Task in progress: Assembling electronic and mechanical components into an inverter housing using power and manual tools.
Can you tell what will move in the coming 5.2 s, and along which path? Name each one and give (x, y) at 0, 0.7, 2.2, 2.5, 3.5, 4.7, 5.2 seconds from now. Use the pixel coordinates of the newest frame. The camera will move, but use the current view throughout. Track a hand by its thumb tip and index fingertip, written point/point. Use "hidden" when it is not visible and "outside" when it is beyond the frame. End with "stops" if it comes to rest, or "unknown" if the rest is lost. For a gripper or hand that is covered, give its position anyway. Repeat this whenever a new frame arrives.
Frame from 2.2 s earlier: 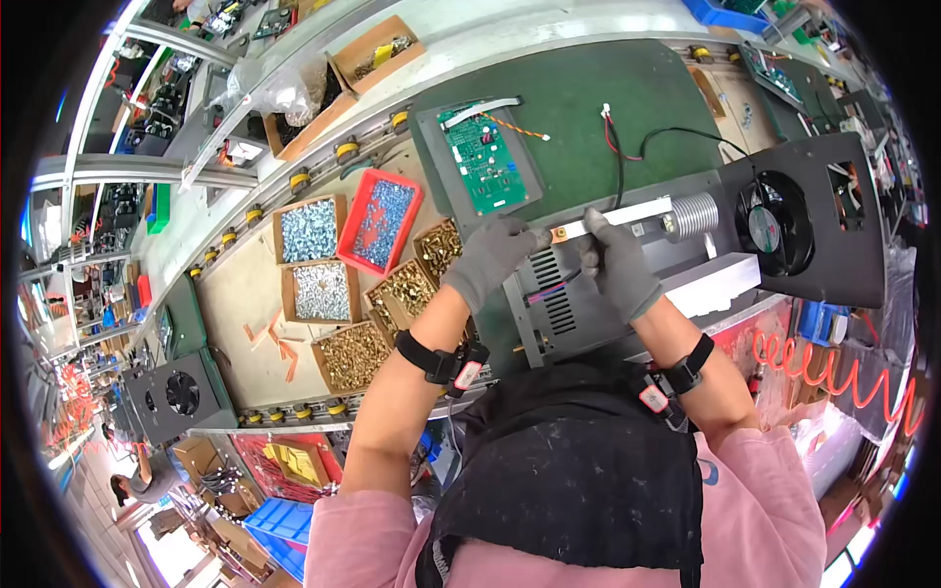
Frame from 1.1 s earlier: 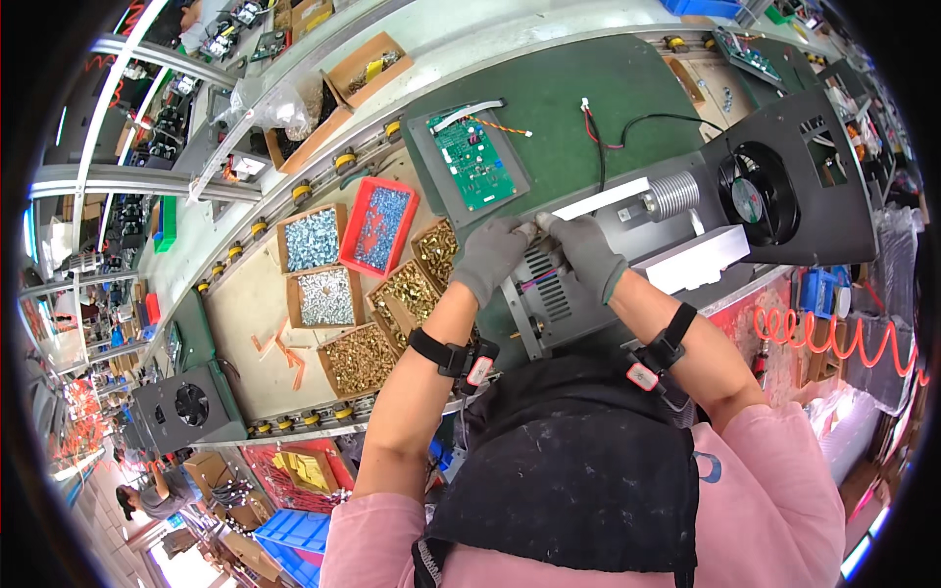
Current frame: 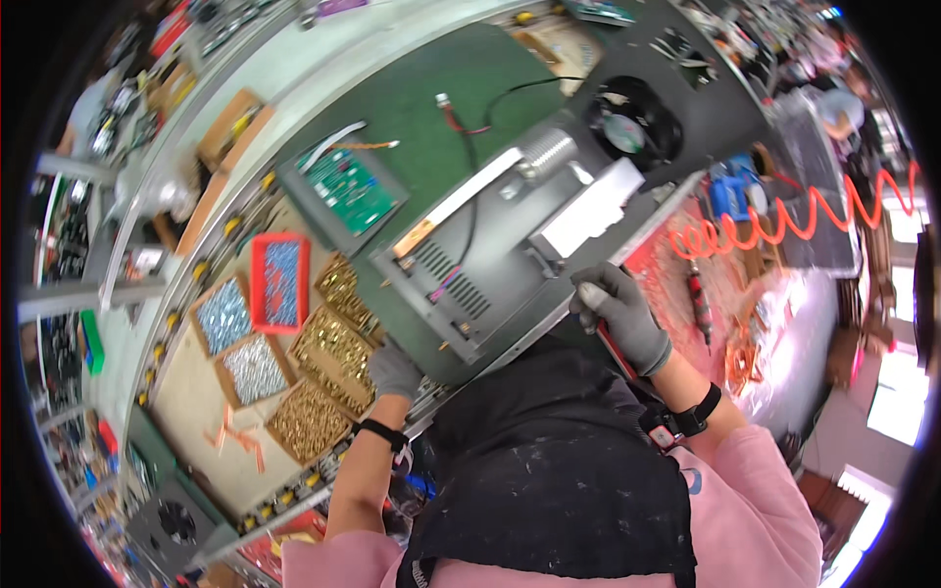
red pneumatic screwdriver: (700, 301) (708, 298) (385, 192) (391, 208) (388, 202) (363, 231) (356, 211)
copper-tipped busbar strip: (457, 198) (457, 198) (442, 223) (439, 225) (439, 224) (421, 239) (458, 201)
left hand: (409, 358)/(393, 340) (379, 352)/(381, 346) (446, 243)/(446, 226) (445, 240)/(446, 222) (436, 241)/(441, 231) (445, 264)/(444, 236) (396, 297)/(406, 284)
right hand: (587, 288)/(578, 282) (700, 294)/(703, 291) (429, 206)/(401, 184) (429, 219)/(412, 199) (430, 212)/(414, 193) (408, 236)/(390, 217) (398, 221)/(391, 206)

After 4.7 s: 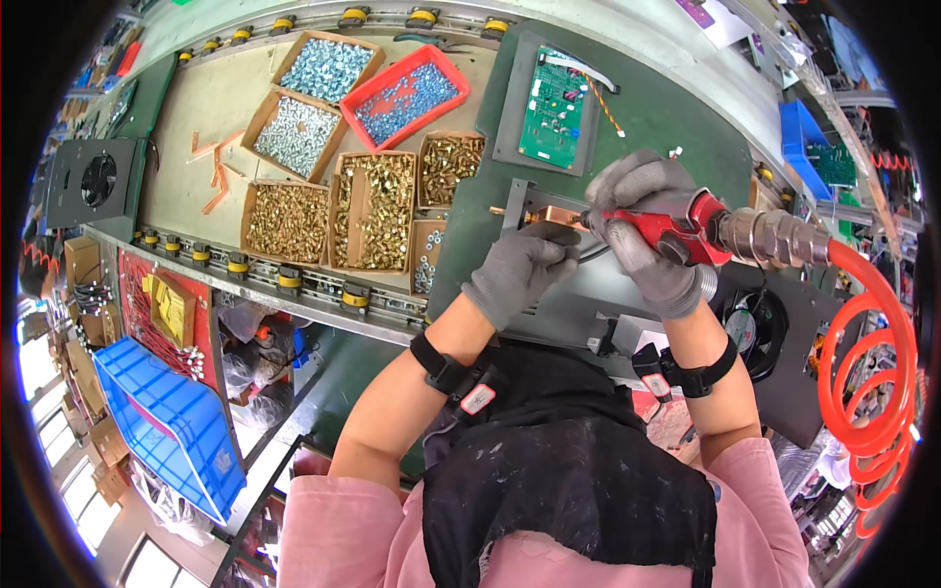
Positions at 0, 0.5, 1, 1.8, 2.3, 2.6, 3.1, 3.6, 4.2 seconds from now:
dark inverter housing with fan: (635, 297) (635, 297) (667, 313) (699, 314) (664, 292) (664, 292) (659, 294) (629, 290) (631, 306)
red pneumatic screwdriver: (669, 228) (675, 217) (748, 384) (651, 456) (632, 467) stops
silver pneumatic wrench with long socket: hidden hidden hidden outside hidden (774, 61) (714, 232) (682, 252) (692, 250)
copper-tipped busbar strip: (568, 218) (625, 235) stops
left hand: (555, 254)/(575, 232) (490, 226)/(504, 224) (495, 224)/(504, 222) (483, 219)/(487, 220) (489, 173)/(486, 179) (506, 153)/(501, 164) (560, 251)/(545, 196) (553, 247)/(551, 214) (551, 259)/(540, 215)
right hand: (606, 229)/(623, 204) (614, 210)/(633, 198) (703, 342)/(751, 327) (702, 392)/(717, 358) unknown

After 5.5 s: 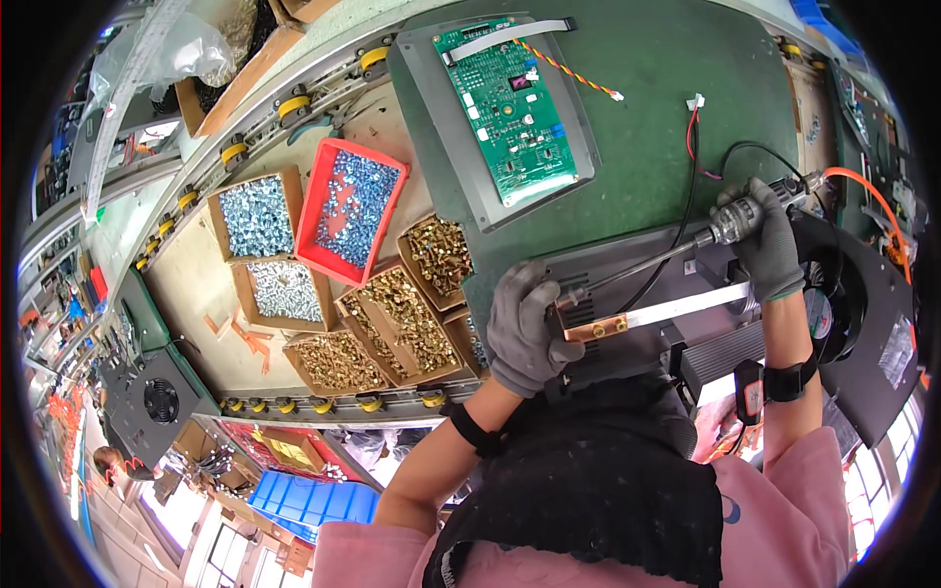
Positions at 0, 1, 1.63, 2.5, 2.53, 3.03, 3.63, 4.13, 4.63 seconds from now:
dark inverter housing with fan: (706, 323) (723, 306) (702, 321) (610, 286) (602, 284) (593, 330) (427, 231) (435, 237) (435, 237)
silver pneumatic wrench with long socket: (735, 220) (806, 204) hidden hidden hidden hidden hidden hidden hidden
copper-tipped busbar strip: (659, 312) (659, 312) (659, 312) (500, 343) (491, 345) outside outside hidden hidden
left hand: (579, 336)/(551, 284) (570, 306)/(558, 266) (567, 293)/(559, 263) (417, 328)/(377, 319) (408, 331)/(371, 320) (301, 145)/(274, 106) (342, 304)/(334, 262) (615, 390)/(623, 367) (634, 440)/(637, 424)
right hand: (755, 183)/(743, 187) (837, 159)/(821, 149) unknown

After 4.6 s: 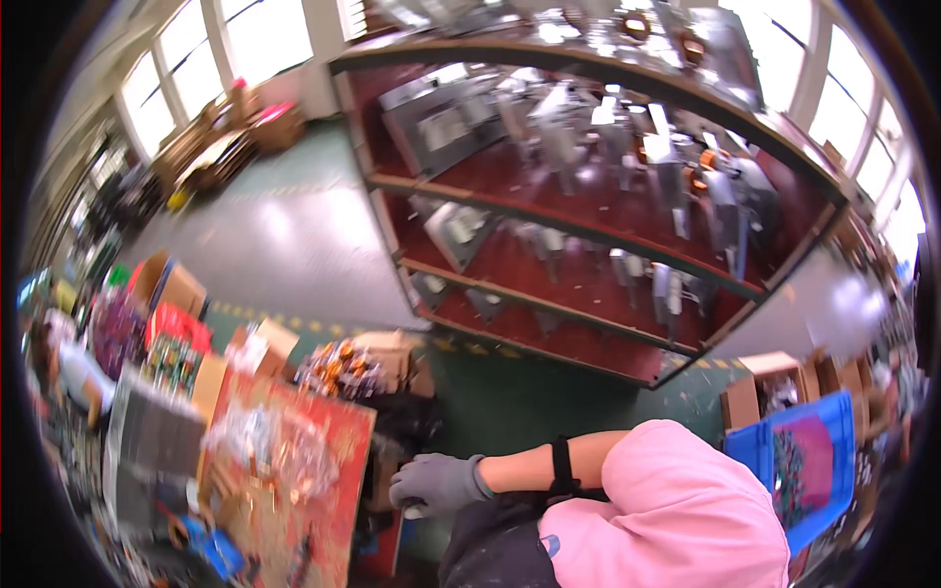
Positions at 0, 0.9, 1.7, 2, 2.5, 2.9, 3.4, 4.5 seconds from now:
metal plate with heatsink and power modules: (720, 51) (727, 43) (829, 107) (852, 131) (841, 186) (836, 493) hidden hidden
left hand: (413, 572)/(409, 568) (465, 359)/(461, 351) (555, 238)/(552, 228) (721, 145)/(723, 133) (846, 149)/(837, 159) (860, 359)/(857, 356) unknown
right hand: (414, 521)/(405, 510) (757, 63)/(769, 56) (871, 127)/(870, 124) (889, 181)/(893, 187) (835, 290)/(841, 316) (804, 585)/(825, 575) outside unknown

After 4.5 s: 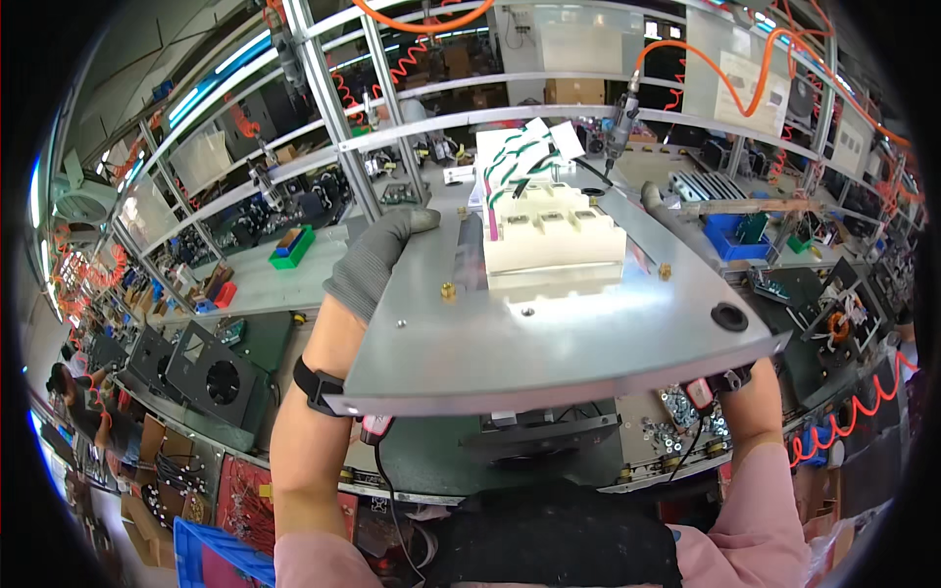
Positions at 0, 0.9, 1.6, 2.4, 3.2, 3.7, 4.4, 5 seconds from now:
red pneumatic screwdriver: hidden hidden hidden hidden (756, 529) (748, 498) (578, 524) (567, 536)
metal plate with heatsink and power modules: (551, 279) (529, 365) (528, 366) (621, 342) stops
left hand: (425, 221)/(441, 220) (474, 350)/(480, 348) (484, 359)/(488, 359) (426, 455)/(411, 437) (389, 417)/(393, 416) (439, 426)/(444, 428) (539, 463)/(541, 459) (553, 456)/(556, 471)
right hand: (641, 192)/(610, 206) (570, 299)/(565, 299) (613, 325)/(614, 320) (739, 404)/(729, 387) (751, 541)/(746, 534) (751, 500)/(748, 493) (571, 550)/(583, 529) (547, 561)/(567, 541)

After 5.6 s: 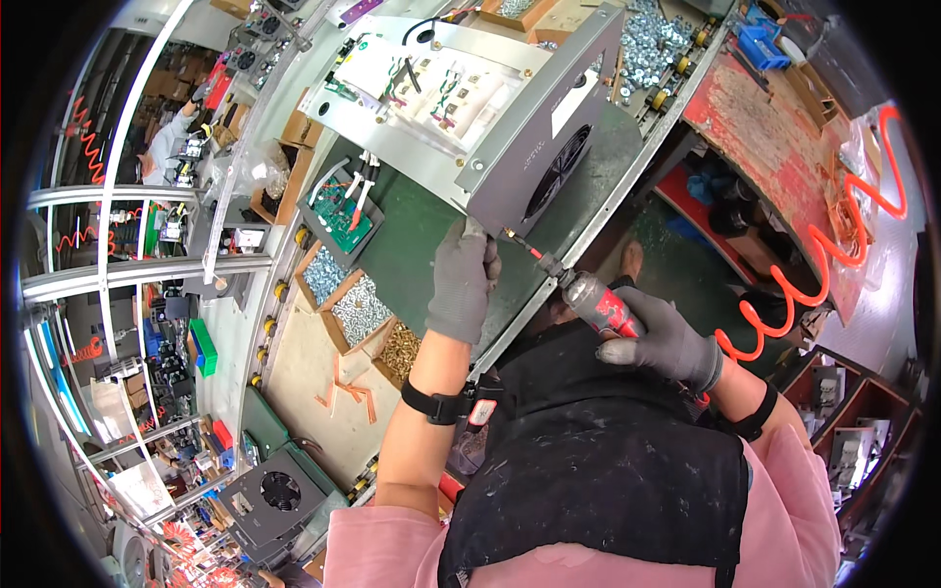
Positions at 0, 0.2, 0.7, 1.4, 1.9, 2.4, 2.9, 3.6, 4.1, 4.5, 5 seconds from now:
dark inverter housing with fan: (547, 140) (547, 140) (547, 140) (547, 140) (547, 140) (547, 140) (547, 140) (547, 140) (547, 140) (632, 104) (640, 65)
red pneumatic screwdriver: (600, 306) (600, 305) (597, 297) (674, 283) (674, 184) (681, 166) (684, 161) (770, 149) hidden hidden hidden
metal plate with heatsink and power modules: (426, 96) (426, 96) (426, 96) (426, 96) (426, 96) (426, 96) (426, 96) (426, 96) (426, 96) (458, 83) (536, 28)
green circuit board on gray panel: (341, 210) (341, 210) (341, 210) (341, 210) (341, 210) (341, 210) (341, 210) (341, 210) (341, 210) (342, 216) (356, 149)
left hand: (475, 220)/(487, 229) (478, 219)/(487, 230) (516, 275)/(523, 263) (598, 198)/(606, 215) (609, 163)/(618, 182) (594, 208)/(596, 216) (532, 259)/(540, 262) (520, 274)/(523, 273) (410, 261)/(416, 263) (360, 261)/(371, 257) (372, 185)/(351, 192)
right hand: (604, 357)/(607, 318) (598, 354)/(608, 314) (598, 349)/(612, 299) (679, 330)/(681, 285) (682, 224)/(679, 197) (690, 200)/(690, 162) (697, 191)/(689, 172) (767, 158)/(769, 157) (539, 179)/(511, 115) (655, 123)/(646, 84) outside

